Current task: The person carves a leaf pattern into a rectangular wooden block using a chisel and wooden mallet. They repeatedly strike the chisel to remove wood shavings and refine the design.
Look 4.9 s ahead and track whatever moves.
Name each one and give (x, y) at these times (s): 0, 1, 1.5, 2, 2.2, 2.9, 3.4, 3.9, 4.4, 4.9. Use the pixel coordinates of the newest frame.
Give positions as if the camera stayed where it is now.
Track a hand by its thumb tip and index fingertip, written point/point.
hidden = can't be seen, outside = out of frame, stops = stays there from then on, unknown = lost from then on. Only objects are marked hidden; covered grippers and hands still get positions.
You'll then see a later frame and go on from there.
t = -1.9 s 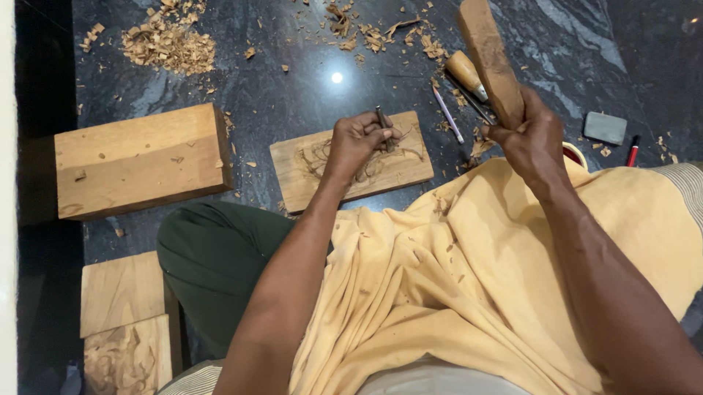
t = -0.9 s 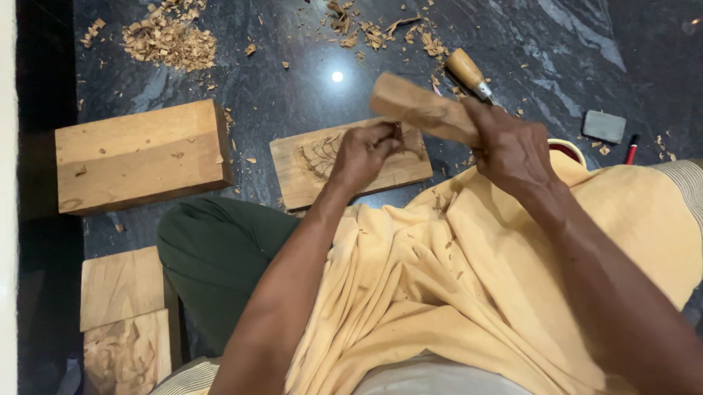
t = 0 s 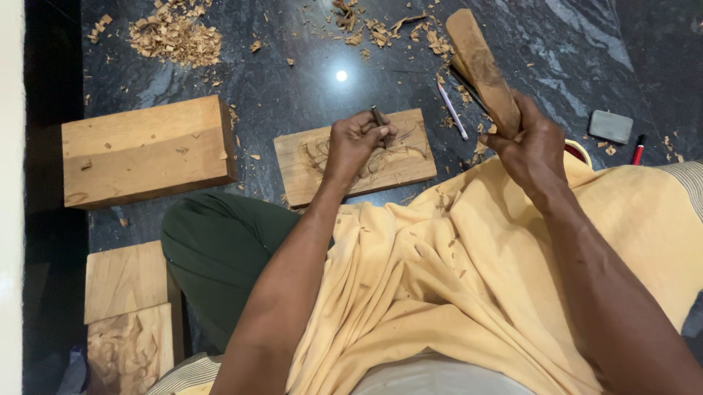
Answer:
wooden mallet: (483, 75) (447, 58) (502, 59) (511, 59) (507, 57) (474, 73) (468, 66) (402, 112) (484, 62) (405, 109)
small metal carving chisel: (381, 123) (391, 125) (385, 128) (389, 121) (396, 126) (376, 123) (376, 127) (379, 135) (355, 127) (381, 135)
left hand: (386, 128)/(390, 125) (393, 132)/(399, 128) (387, 133)/(393, 129) (392, 127)/(397, 126) (397, 131)/(402, 132) (382, 127)/(387, 124) (380, 131)/(385, 131) (377, 141)/(380, 131) (360, 130)/(364, 126) (380, 142)/(384, 133)
right hand: (481, 141)/(503, 92) (473, 112)/(484, 57) (489, 122)/(520, 70) (489, 121)/(522, 69) (482, 119)/(515, 60) (480, 137)/(501, 83) (472, 130)/(495, 72) (451, 149)/(440, 100) (476, 131)/(508, 76) (457, 147)/(447, 97)

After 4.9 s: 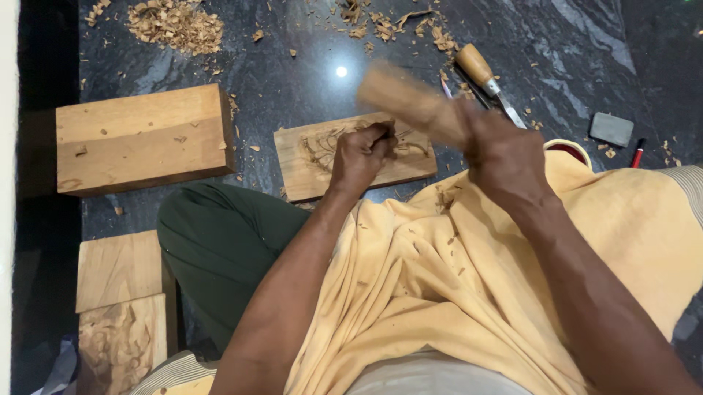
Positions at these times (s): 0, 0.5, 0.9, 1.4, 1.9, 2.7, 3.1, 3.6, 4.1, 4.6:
wooden mallet: (417, 105) (471, 90) (443, 112) (422, 121) (420, 125) (470, 89) (507, 22) (392, 94) (488, 50) (397, 73)
small metal carving chisel: (391, 132) (336, 106) (316, 117) (303, 107) (340, 112) (363, 117) (367, 119) (370, 123) (366, 118) (373, 122)
wooden block with carved leaf pattern: (355, 155) (355, 155) (356, 150) (338, 155) (335, 158) stops
left hand: (389, 138)/(394, 129) (337, 102)/(338, 96) (318, 109)/(324, 108) (309, 108)/(299, 93) (353, 116)/(350, 115) (369, 122)/(369, 120) (370, 124)/(373, 114) (371, 130)/(369, 129) (373, 125)/(373, 125) (377, 131)/(376, 125)
right hand: (467, 146)/(460, 95) (474, 152)/(494, 106) (424, 157)/(435, 157) (409, 167)/(419, 165) (407, 169)/(417, 171) (444, 149)/(457, 145) (464, 78)/(498, 46) (445, 108)/(439, 68) (470, 118)/(500, 75) (445, 101)/(438, 63)

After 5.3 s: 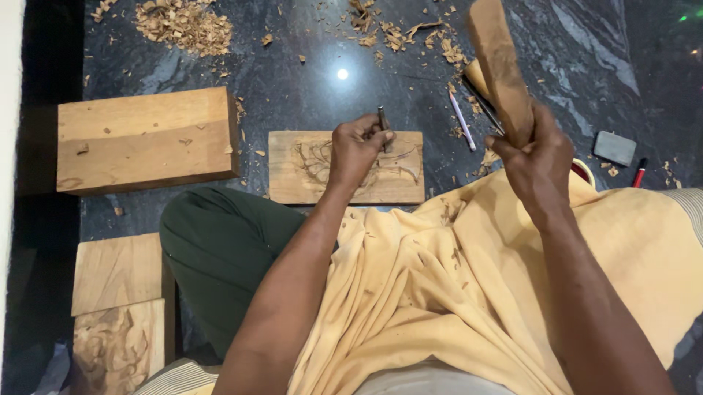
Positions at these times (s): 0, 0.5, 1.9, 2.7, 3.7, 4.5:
wooden mallet: (501, 72) (435, 62) (491, 63) (438, 108) (525, 25) (442, 17)
small metal carving chisel: (384, 125) (391, 128) (396, 131) (376, 117) (355, 103) (364, 107)
wooden block with carved leaf pattern: (346, 167) (346, 167) (346, 167) (335, 160) (320, 149) (320, 149)
left hand: (390, 132)/(390, 130) (396, 134)/(397, 129) (398, 140)/(403, 131) (381, 125)/(381, 122) (362, 107)/(364, 103) (370, 115)/(370, 104)
right hand: (487, 140)/(518, 104) (463, 103)/(480, 58) (481, 115)/(504, 90) (408, 164)/(419, 162) (465, 82)/(495, 69) (441, 75)/(463, 36)

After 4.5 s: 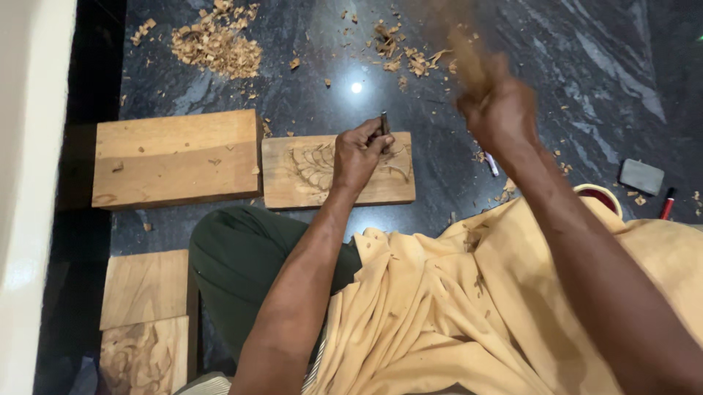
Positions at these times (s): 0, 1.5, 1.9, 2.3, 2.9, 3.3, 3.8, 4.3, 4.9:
wooden mallet: (464, 46) (452, 80) (565, 76) (572, 62) (444, 56) (530, 70) (565, 63) (479, 50) (486, 134)
small metal carving chisel: (384, 129) (402, 136) (387, 127) (392, 126) (397, 128) (387, 127) (394, 127) (400, 128) (374, 117)
left hand: (389, 137)/(390, 127) (400, 143)/(402, 128) (393, 131)/(393, 122) (398, 130)/(398, 122) (404, 134)/(402, 120) (396, 129)/(396, 126) (402, 131)/(402, 128) (409, 136)/(407, 129) (383, 119)/(380, 120)
right hand: (462, 100)/(484, 64) (488, 124)/(504, 102) (511, 140)/(539, 130) (510, 107)/(544, 87) (479, 100)/(490, 88) (501, 134)/(535, 119) (515, 113)/(555, 88) (474, 102)/(504, 79) (454, 182)/(461, 180)

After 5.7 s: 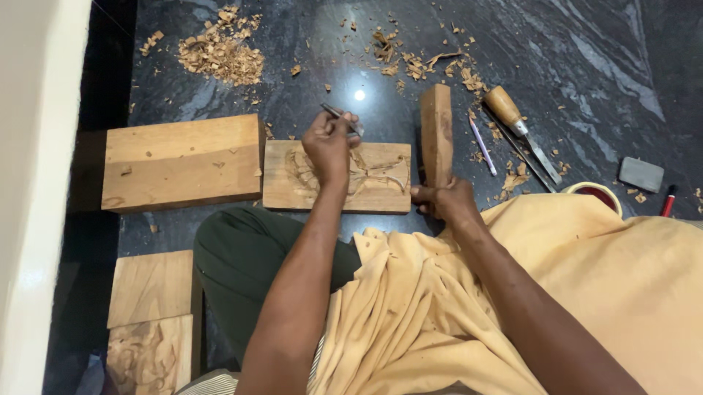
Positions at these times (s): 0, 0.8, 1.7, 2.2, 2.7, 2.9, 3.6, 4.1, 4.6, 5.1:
wooden mallet: (437, 137) (444, 135) (468, 118) (557, 76) (575, 76) (430, 130) (582, 86) (482, 108) (523, 89) (482, 108)
small metal carving chisel: (342, 120) (383, 151) (384, 137) (385, 139) (398, 142) (399, 146) (392, 138) (372, 133) (387, 139) (372, 135)
left hand: (347, 115)/(348, 115) (386, 147)/(390, 145) (392, 143)/(391, 143) (393, 142)/(392, 142) (400, 149)/(399, 137) (396, 147)/(400, 137) (396, 143)/(397, 138) (379, 137)/(381, 134) (393, 145)/(394, 136) (380, 138)/(382, 135)
right hand: (414, 189)/(424, 186) (421, 179)/(418, 183) (442, 167)/(445, 170) (494, 129)/(504, 123) (501, 122)/(544, 95) (472, 182)/(477, 142) (511, 130)/(578, 96) (476, 176)/(512, 125) (487, 150)/(541, 96) (469, 178)/(506, 130)

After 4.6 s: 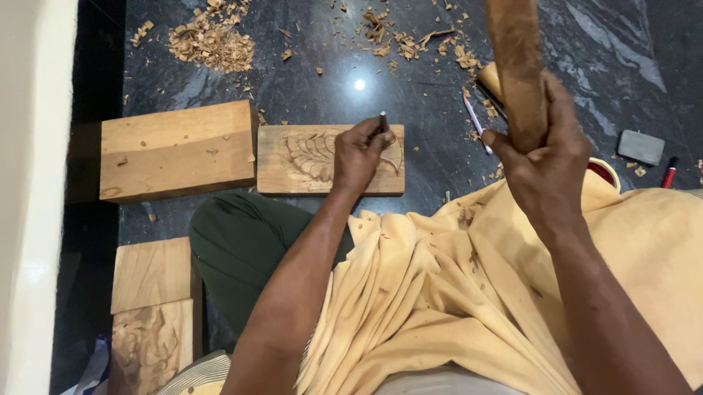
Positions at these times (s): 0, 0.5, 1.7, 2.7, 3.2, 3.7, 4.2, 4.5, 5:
wooden mallet: (518, 68) (479, 91) (423, 124) (521, 73) (426, 117) (485, 86) (493, 71) (415, 101) (507, 78)
small metal carving chisel: (383, 126) (369, 123) (390, 134) (371, 123) (380, 131) (362, 121) (368, 125) (374, 129) (354, 120)
left hand: (390, 133)/(391, 124) (376, 126)/(378, 123) (386, 138)/(393, 124) (377, 131)/(378, 128) (377, 138)/(378, 124) (368, 129)/(371, 124) (373, 133)/(375, 128) (371, 138)/(375, 126) (360, 128)/(361, 124)
right hand: (483, 134)/(537, 75) (466, 164)/(504, 113) (461, 171)/(475, 116) (481, 151)/(526, 96) (458, 173)/(470, 119) (472, 162)/(513, 106) (472, 146)/(521, 87) (449, 161)/(460, 108) (481, 156)/(522, 103)

